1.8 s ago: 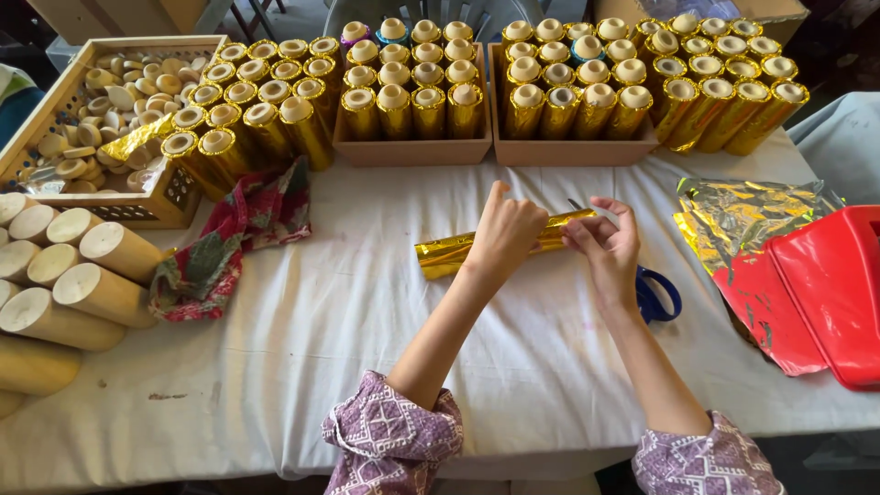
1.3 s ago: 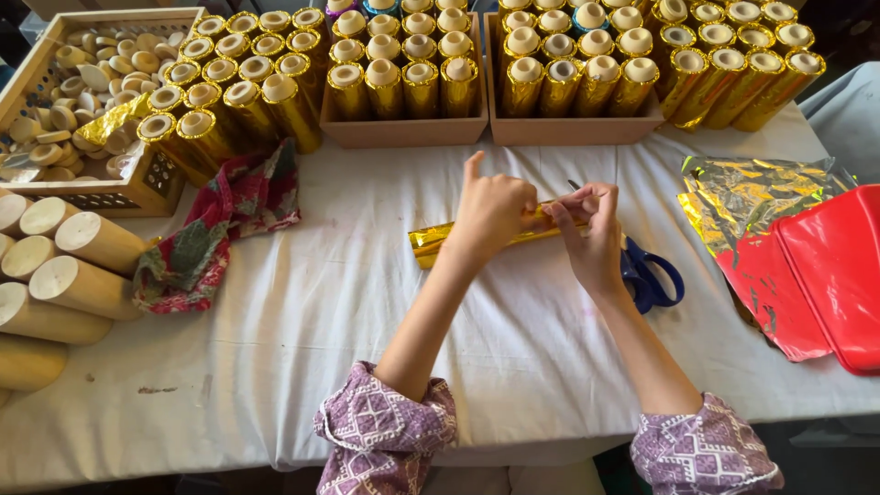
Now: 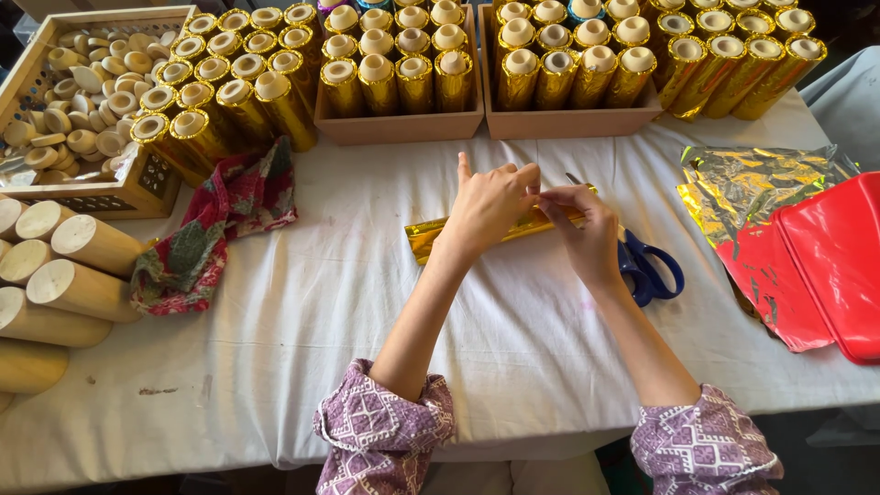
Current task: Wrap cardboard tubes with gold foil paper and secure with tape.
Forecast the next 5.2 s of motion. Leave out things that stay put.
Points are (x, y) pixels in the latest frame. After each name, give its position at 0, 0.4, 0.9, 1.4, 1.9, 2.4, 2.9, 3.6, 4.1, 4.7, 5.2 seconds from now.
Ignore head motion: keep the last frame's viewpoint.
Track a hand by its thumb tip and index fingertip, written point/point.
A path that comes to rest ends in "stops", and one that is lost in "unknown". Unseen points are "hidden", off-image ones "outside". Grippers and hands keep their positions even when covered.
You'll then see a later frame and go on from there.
left hand: (534, 195)/(528, 187) (529, 203)/(532, 176) (527, 206)/(530, 172) (518, 193)/(530, 169) (530, 216)/(544, 145) (529, 202)/(576, 137) (538, 209)/(578, 138) (533, 205)/(566, 136) (530, 209)/(551, 136) (534, 216)/(543, 132) (535, 227)/(533, 186)
right hand: (545, 200)/(543, 196) (552, 193)/(550, 193) (563, 191)/(566, 189) (546, 212)/(553, 208) (566, 195)/(567, 198) (554, 208)/(553, 216) (551, 210)/(555, 221) (549, 212)/(556, 228) (548, 213)/(566, 226) (558, 217)/(565, 204) (552, 233)/(551, 191)

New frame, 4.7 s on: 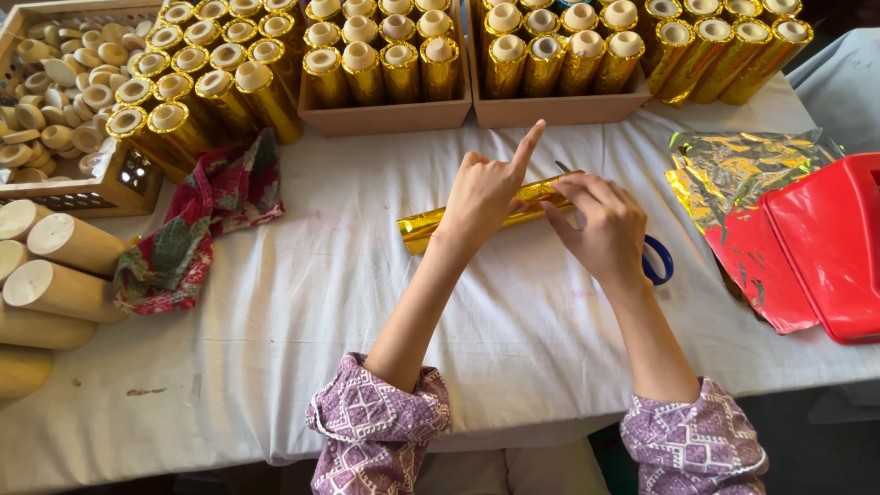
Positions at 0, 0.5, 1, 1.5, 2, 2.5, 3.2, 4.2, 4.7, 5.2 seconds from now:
gold foil-wrapped cardboard tube: (495, 214) (493, 213) (556, 144) (545, 147) (543, 162) (544, 165) (549, 163) (554, 153) stops
left hand: (524, 205)/(533, 119) (526, 216)/(523, 174) (574, 122)/(527, 68) (533, 189)/(522, 148) (523, 213)/(519, 166) (522, 217)/(521, 176) (563, 155)/(549, 103) (607, 105)/(592, 88) (569, 178)/(554, 53) (581, 101)/(534, 16)
right hand: (549, 206)/(555, 192) (543, 222)/(541, 179) (548, 193)/(558, 165) (536, 200)/(542, 169) (531, 221)/(539, 173) (526, 225)/(538, 178) (521, 228)/(540, 181) (517, 228)/(541, 179) (513, 230)/(544, 186) (510, 231)/(540, 185)

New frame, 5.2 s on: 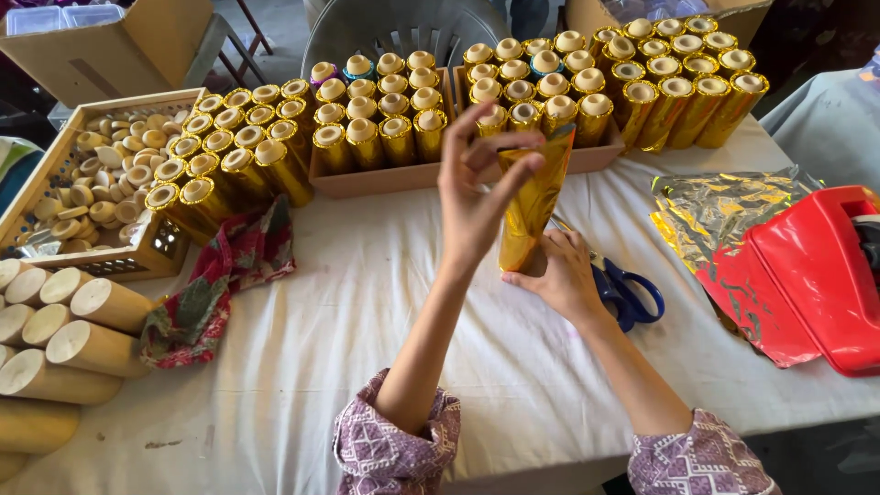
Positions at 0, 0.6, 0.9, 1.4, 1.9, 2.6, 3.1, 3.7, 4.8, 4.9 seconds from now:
gold foil-wrapped cardboard tube: (531, 209) (524, 208) (526, 201) (530, 207) (532, 208) (483, 192) (506, 203) (523, 211) (509, 216) (508, 217)
blue-handled scissors: (615, 285) (615, 285) (615, 285) (615, 285) (615, 285) (615, 285) (615, 285) (615, 285) (650, 321) (648, 322)
left hand: (541, 168)/(495, 103) (550, 201)/(516, 125) (543, 205)/(503, 130) (514, 262)/(512, 173) (492, 280)/(505, 197) (503, 266)/(511, 225) (501, 276)/(513, 246) (497, 286)/(507, 220) (527, 180)/(526, 162) (527, 177)/(525, 160)
right hand: (503, 282)/(528, 238) (551, 255)/(587, 235) (528, 263)/(550, 225) (511, 277)/(526, 246) (511, 282)/(531, 238) (515, 267)/(527, 222) (516, 276)/(522, 237) (520, 284)/(534, 241) (677, 353)/(687, 323) (674, 350)/(682, 318)

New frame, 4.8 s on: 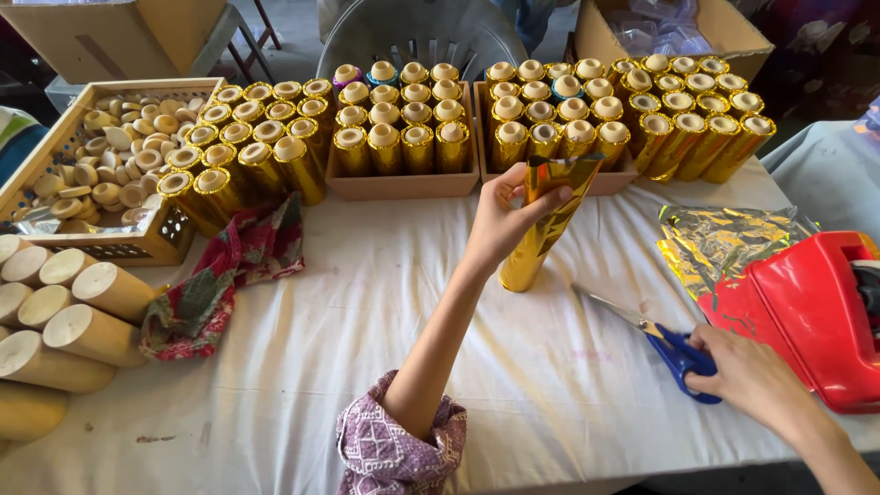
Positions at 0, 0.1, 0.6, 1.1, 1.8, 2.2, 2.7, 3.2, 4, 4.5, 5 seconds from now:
gold foil-wrapped cardboard tube: (540, 231) (539, 232) (542, 235) (540, 242) (537, 252) (535, 259) (537, 250) (537, 250) (563, 248) (552, 251) (553, 250)
blue-handled scissors: (665, 345) (664, 346) (707, 254) (665, 235) (651, 232) (653, 231) (671, 230) (637, 290) stops
small piece of gold foil: hidden hidden hidden hidden hidden (564, 195) (519, 155) (476, 150) (238, 319) hidden hidden
left hand: (567, 198)/(564, 179) (567, 194)/(564, 177) (569, 187)/(569, 163) (572, 192)/(570, 160) (574, 203)/(567, 164) (575, 201)/(564, 161) (525, 165)/(503, 117) (471, 144)/(476, 129) (231, 315)/(188, 254) unknown
right hand: (689, 379)/(700, 350) (687, 376)/(696, 344) (696, 317)/(739, 254) (665, 298)/(687, 217) (657, 262)/(682, 223) (654, 253)/(680, 220) (659, 245)/(687, 234) (624, 230)/(625, 175) (545, 281)/(605, 218) (539, 286)/(590, 227) (533, 280)/(590, 224)

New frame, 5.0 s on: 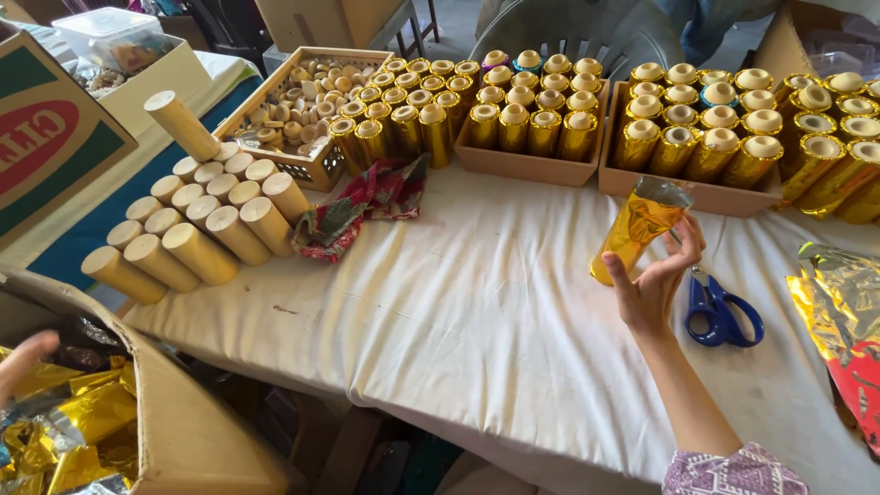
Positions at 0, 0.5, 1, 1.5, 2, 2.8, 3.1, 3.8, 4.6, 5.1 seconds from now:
gold foil-wrapped cardboard tube: (635, 234) (647, 232) (638, 232) (625, 241) (620, 244) (624, 246) (619, 247) (627, 251) (619, 255) (619, 254)
left hand: (219, 321)/(217, 281) (569, 220)/(566, 220) (622, 212)/(628, 180) (627, 221)/(632, 191) (630, 224)/(626, 207) (632, 225)/(635, 200) (633, 231)/(633, 201) (638, 226)/(644, 207) (629, 241)/(633, 212) (631, 238)/(634, 213)
right hand: (608, 257)/(682, 219) (624, 248)/(690, 217) (618, 245)/(673, 220) (625, 240)/(667, 214) (645, 238)/(643, 227) (645, 229)/(646, 230) (636, 228)/(648, 225) (645, 239)/(682, 212) (623, 245)/(638, 240) (628, 243)/(642, 245)

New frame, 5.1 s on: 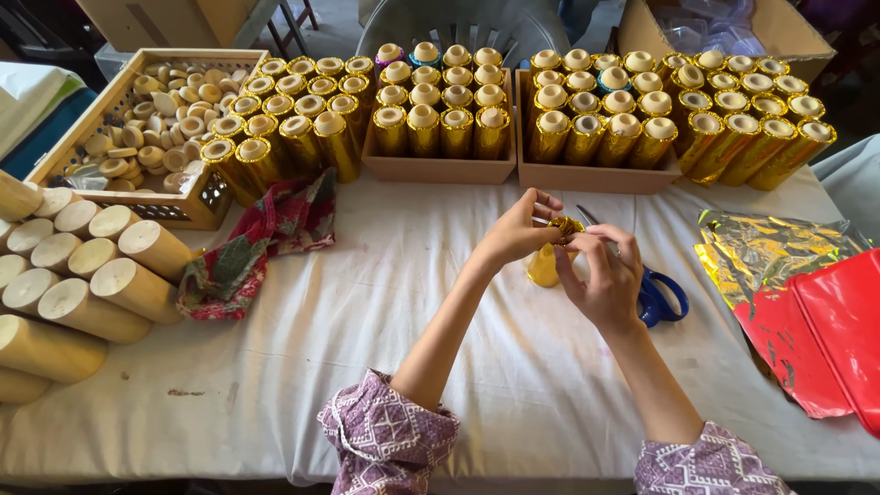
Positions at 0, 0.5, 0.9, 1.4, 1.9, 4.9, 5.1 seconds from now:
left hand: (557, 233)/(555, 207) (559, 232)/(557, 207) (560, 231)/(556, 209) (568, 229)/(559, 209) (551, 283)/(556, 235) (147, 155)/(143, 138) (155, 133)/(138, 107)
right hand: (559, 244)/(574, 245) (560, 244)/(567, 244) (557, 245)/(572, 237) (560, 245)/(575, 239) (546, 255)/(568, 247) (552, 257)/(575, 245) (541, 261)/(566, 249)

